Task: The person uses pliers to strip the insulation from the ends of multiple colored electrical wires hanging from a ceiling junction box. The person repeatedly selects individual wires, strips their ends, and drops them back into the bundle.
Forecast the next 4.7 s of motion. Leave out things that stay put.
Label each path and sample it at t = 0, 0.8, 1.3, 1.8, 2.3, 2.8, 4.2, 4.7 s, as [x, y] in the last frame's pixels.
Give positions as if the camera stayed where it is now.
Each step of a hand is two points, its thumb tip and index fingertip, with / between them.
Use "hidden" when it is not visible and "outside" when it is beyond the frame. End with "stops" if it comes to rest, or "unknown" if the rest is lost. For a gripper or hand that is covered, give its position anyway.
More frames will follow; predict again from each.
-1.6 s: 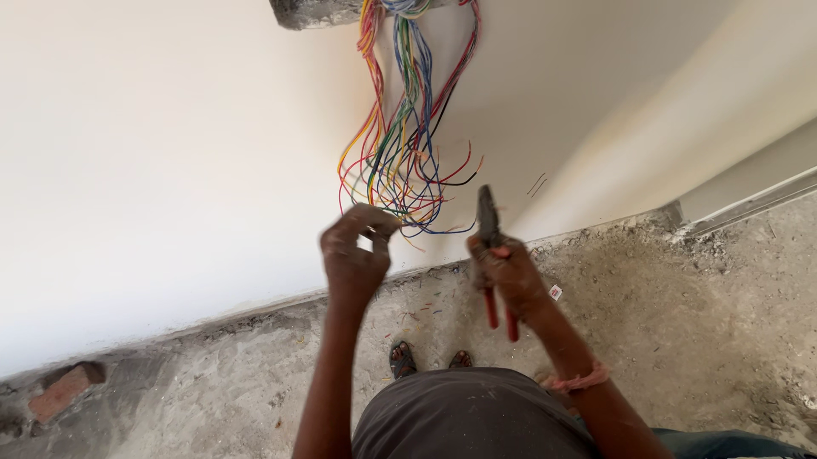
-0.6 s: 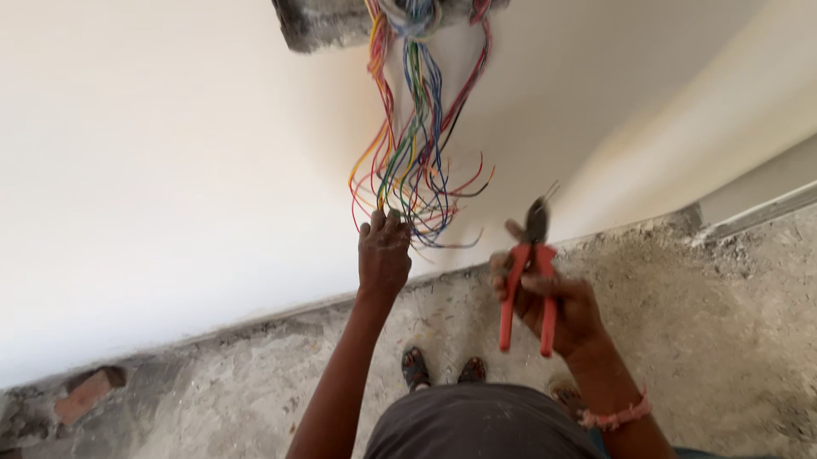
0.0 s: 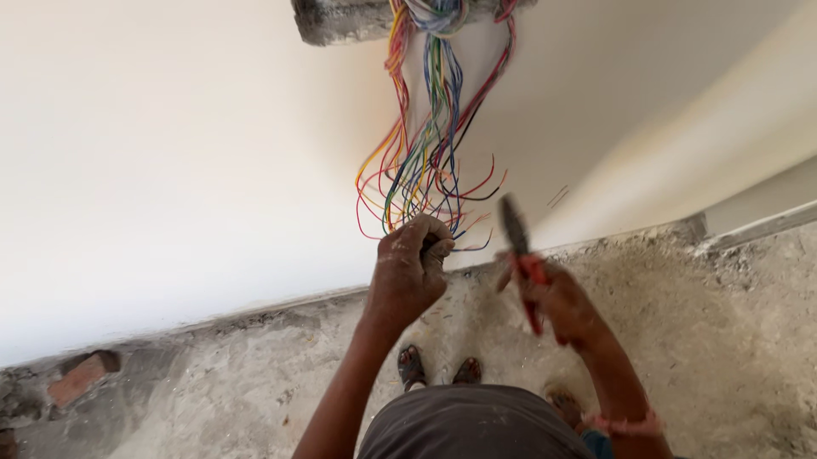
red-handled pliers: [525, 263] [491, 270] [497, 268] [538, 257] [544, 262] [526, 274] [509, 280] [550, 277]
bundle of colored electrical wires: [421, 153] [419, 149] [420, 140] [421, 134] [419, 138] [422, 143] [428, 139] [421, 135]
left hand: [443, 240]/[444, 237] [458, 243]/[454, 238] [461, 242]/[460, 240] [397, 231]/[402, 223] [438, 245]/[441, 228] [478, 237]/[471, 238] [454, 247]/[459, 247] [432, 256]/[427, 230]
right hand: [517, 280]/[502, 266] [482, 285]/[474, 287] [481, 280]/[481, 290] [520, 281]/[514, 266] [532, 291]/[517, 273] [516, 300]/[507, 275] [505, 311]/[501, 305] [539, 309]/[527, 287]

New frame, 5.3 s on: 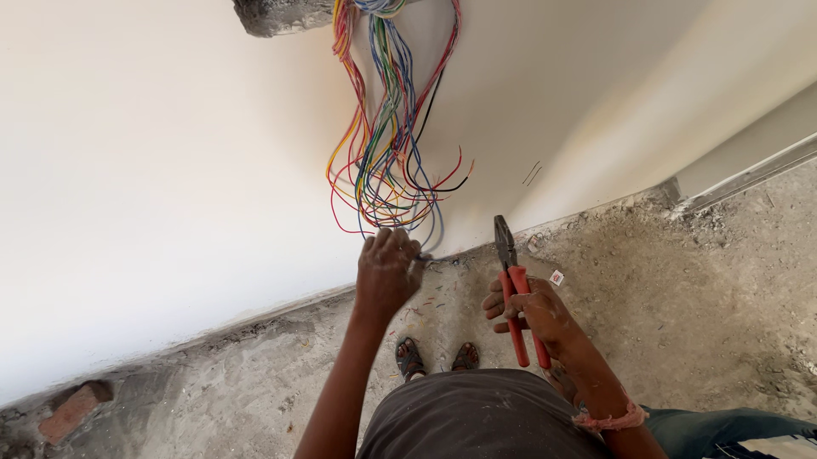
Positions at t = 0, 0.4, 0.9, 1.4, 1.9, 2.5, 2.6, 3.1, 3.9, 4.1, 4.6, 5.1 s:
red-handled pliers: [512, 274] [494, 277] [485, 284] [524, 254] [550, 246] [467, 294] [464, 291] [471, 286] [482, 274] [499, 264] [473, 285] [487, 276]
bundle of colored electrical wires: [386, 138] [388, 141] [390, 141] [403, 145] [402, 143] [387, 141] [385, 139] [380, 138] [391, 142] [388, 146] [390, 139] [399, 140]
left hand: [425, 256]/[417, 251] [435, 244]/[433, 239] [435, 248]/[432, 229] [465, 247]/[468, 215] [489, 259]/[475, 272] [429, 243]/[438, 241] [426, 243]/[433, 239] [434, 259]/[438, 262] [376, 261]/[392, 253] [351, 263]/[358, 262] [389, 253]/[395, 243] [393, 241]/[399, 231]
right hand: [510, 309]/[494, 289] [501, 314]/[478, 287] [494, 322]/[471, 302] [496, 269]/[498, 266] [513, 261]/[519, 254] [462, 303]/[448, 298] [462, 300]/[448, 294] [457, 303]/[452, 293] [467, 280]/[467, 285] [479, 267]/[479, 284] [460, 294]/[463, 299] [473, 281]/[468, 284]

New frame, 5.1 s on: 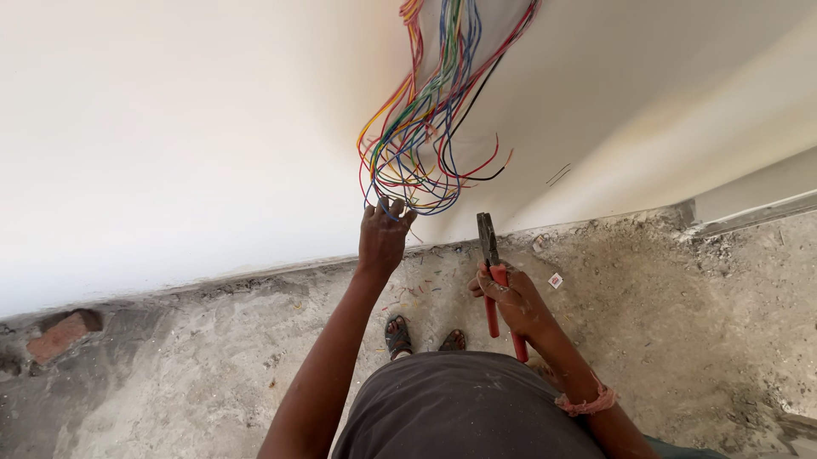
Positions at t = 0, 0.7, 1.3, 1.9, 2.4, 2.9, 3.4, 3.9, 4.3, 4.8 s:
red-handled pliers: [495, 273] [503, 261] [494, 269] [503, 276] [547, 267] [476, 221] [466, 210] [546, 225] [513, 262] [478, 285]
bundle of colored electrical wires: [428, 119] [437, 117] [430, 120] [426, 119] [409, 120] [420, 130] [407, 137] [418, 130] stops
left hand: [404, 222]/[411, 213] [432, 219]/[437, 207] [472, 237]/[461, 239] [452, 247]/[458, 251] [393, 191]/[402, 199] [360, 205]/[380, 234] [400, 252]/[414, 276] [464, 273]/[448, 242] [435, 243]/[443, 230] [429, 234]/[432, 227]
right hand: [481, 275]/[474, 277] [493, 264]/[474, 261] [477, 274]/[469, 283] [479, 276]/[482, 290] [526, 265]/[516, 273] [439, 239]/[446, 232] [431, 228]/[442, 224] [494, 246]/[510, 235] [492, 270]/[487, 279] [466, 304]/[454, 299]

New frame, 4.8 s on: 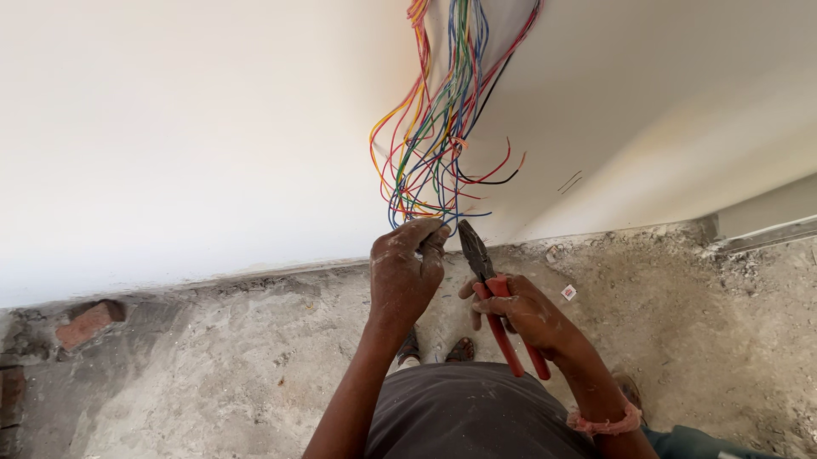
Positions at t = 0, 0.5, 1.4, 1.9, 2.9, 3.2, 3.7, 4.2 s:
red-handled pliers: [490, 286] [493, 277] [500, 275] [492, 286] [514, 285] [500, 278] [509, 282] [508, 288]
bundle of colored electrical wires: [434, 128] [438, 130] [443, 123] [444, 120] [447, 116] [436, 111] [441, 117] [444, 123]
left hand: [442, 232]/[445, 225] [449, 246]/[456, 244] [462, 258]/[463, 262] [454, 231]/[460, 242] [455, 220]/[464, 241] [464, 228]/[470, 247] [479, 256]/[459, 267] [488, 264]/[473, 272]
right hand: [478, 304]/[465, 298] [482, 301]/[467, 284] [487, 296]/[479, 285] [484, 309]/[474, 291] [507, 309]/[494, 288] [492, 303]/[482, 290] [503, 301]/[494, 293] [490, 303]/[487, 301]

